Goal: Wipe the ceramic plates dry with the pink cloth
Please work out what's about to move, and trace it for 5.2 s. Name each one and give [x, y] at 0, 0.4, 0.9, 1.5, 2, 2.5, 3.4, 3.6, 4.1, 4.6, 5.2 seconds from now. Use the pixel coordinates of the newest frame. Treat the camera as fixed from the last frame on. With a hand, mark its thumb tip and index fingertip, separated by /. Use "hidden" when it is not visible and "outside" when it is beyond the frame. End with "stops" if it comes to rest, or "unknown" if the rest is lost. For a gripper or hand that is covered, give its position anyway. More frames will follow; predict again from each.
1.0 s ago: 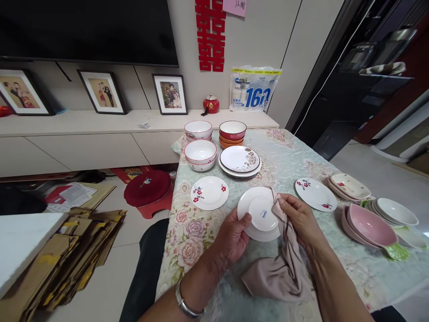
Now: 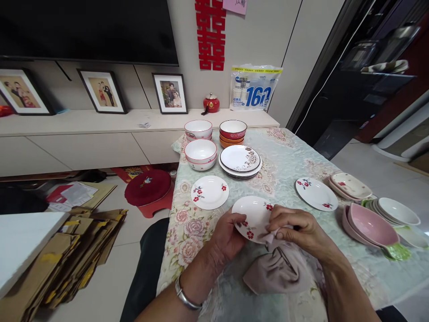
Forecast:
small white plate with red flowers: [255, 219] [259, 231] [257, 229] [256, 222] [257, 218] [258, 224] [259, 218] [254, 210] [259, 232] [259, 227] [255, 221]
left hand: [248, 220]/[254, 200] [254, 233]/[261, 207] [254, 242]/[259, 216] [253, 239]/[256, 200] [256, 228]/[258, 209] [242, 204]/[260, 209] [246, 204]/[257, 203] [240, 202]/[251, 200] [251, 209]/[255, 204] [246, 206]/[257, 200] [245, 207]/[249, 201]
right hand: [275, 233]/[269, 232] [270, 210]/[267, 200] [256, 221]/[249, 223] [269, 211]/[270, 214] [253, 230]/[252, 233] [251, 222]/[249, 223] [251, 222]/[248, 223] [257, 226]/[256, 231] [256, 215]/[252, 216] [268, 206]/[266, 206] [271, 208]/[269, 209]

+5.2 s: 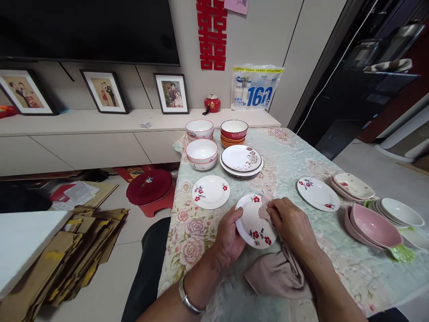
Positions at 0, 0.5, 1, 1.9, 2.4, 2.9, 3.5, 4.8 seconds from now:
small white plate with red flowers: [256, 221] [258, 229] [252, 213] [258, 224] [260, 230] [256, 223] [260, 227] [261, 234]
left hand: [246, 207]/[250, 201] [249, 208]/[255, 205] [244, 208]/[244, 201] [242, 204]/[257, 206] [247, 206]/[258, 210] [240, 203]/[255, 204] [245, 205]/[258, 203] [267, 227]/[267, 223]
right hand: [272, 208]/[270, 209] [257, 214]/[254, 215] [252, 232]/[253, 236] [259, 228]/[257, 233] [253, 224]/[249, 225] [261, 224]/[261, 230] [273, 204]/[271, 204] [268, 211]/[260, 206]

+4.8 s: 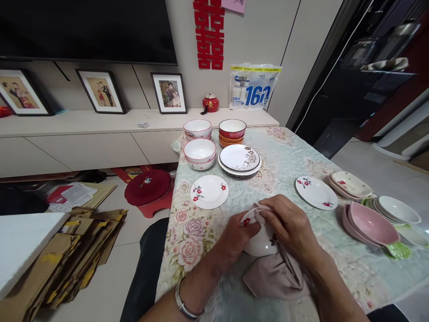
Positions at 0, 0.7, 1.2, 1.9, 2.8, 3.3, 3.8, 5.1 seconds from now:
small white plate with red flowers: [260, 233] [249, 210] [260, 228] [256, 220] [241, 196] [262, 197] [313, 189] [320, 193]
left hand: [266, 226]/[266, 223] [248, 208]/[242, 193] [259, 217]/[258, 209] [255, 212]/[254, 201] [228, 195]/[228, 185] [258, 212]/[258, 194] [259, 216]/[260, 204] [261, 218]/[261, 207]
right hand: [266, 210]/[258, 206] [266, 203]/[268, 215] [269, 201]/[266, 205] [262, 207]/[262, 208] [259, 218]/[251, 213] [276, 197]/[270, 205] [319, 194]/[316, 199] [320, 206]/[321, 206]

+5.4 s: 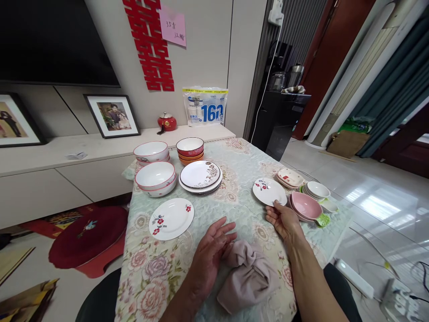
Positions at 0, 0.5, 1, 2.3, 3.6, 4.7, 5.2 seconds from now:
small white plate with red flowers: [171, 218] [171, 218] [171, 218] [173, 219] [220, 239] [222, 245] [224, 241]
pink cloth: [247, 276] [247, 276] [247, 276] [246, 271] [243, 276] [242, 279] [241, 282]
left hand: [225, 233]/[226, 219] [224, 232]/[227, 220] [225, 233]/[227, 220] [172, 223]/[152, 212] [217, 251]/[219, 219] [219, 257]/[221, 221] [219, 261]/[222, 222]
right hand: [273, 202]/[271, 204] [273, 201]/[271, 202] [272, 202]/[272, 204] [241, 253]/[228, 237] [230, 233]/[222, 220] [221, 226]/[214, 222] [220, 237]/[214, 241]

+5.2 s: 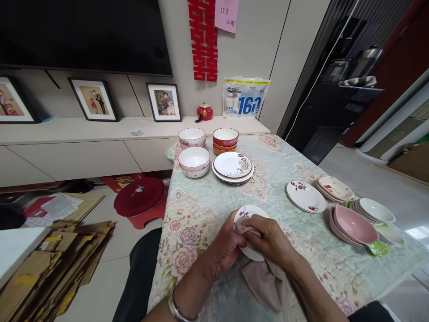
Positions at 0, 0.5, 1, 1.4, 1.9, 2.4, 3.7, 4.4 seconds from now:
small white plate with red flowers: [252, 233] [253, 236] [248, 230] [251, 238] [243, 224] [245, 233] [243, 227] [248, 237]
left hand: [246, 249]/[252, 214] [246, 246]/[250, 217] [243, 237]/[245, 211] [249, 246]/[252, 215] [241, 237]/[239, 203] [239, 211]/[244, 214] [241, 231]/[239, 204] [247, 242]/[251, 211]
right hand: [248, 228]/[242, 230] [258, 215]/[253, 207] [263, 213]/[259, 208] [245, 226]/[237, 219] [262, 214]/[262, 214] [245, 228]/[237, 224] [258, 216]/[255, 212] [250, 221]/[244, 214]

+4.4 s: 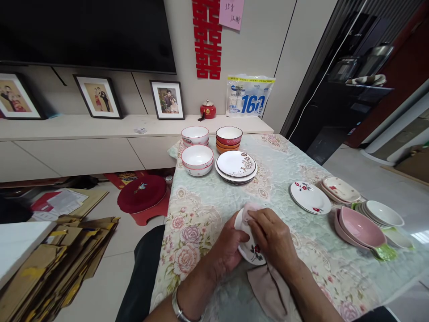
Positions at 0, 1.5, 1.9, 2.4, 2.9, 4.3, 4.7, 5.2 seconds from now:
small white plate with red flowers: [252, 237] [245, 218] [247, 223] [247, 223] [245, 221] [259, 214] [253, 219] [256, 242]
pink cloth: [271, 283] [269, 283] [271, 280] [271, 283] [272, 282] [276, 274] [275, 276] [275, 286]
left hand: [251, 242]/[254, 211] [238, 207]/[244, 204] [236, 207]/[243, 204] [237, 207]/[244, 209] [235, 205]/[241, 205] [252, 229]/[235, 196] [251, 219]/[245, 204] [262, 237]/[262, 218]
right hand: [254, 221]/[247, 214] [243, 237]/[237, 237] [261, 218]/[257, 216] [252, 239]/[246, 239] [251, 235]/[247, 236] [276, 208]/[271, 199] [273, 209]/[266, 204] [256, 224]/[248, 215]

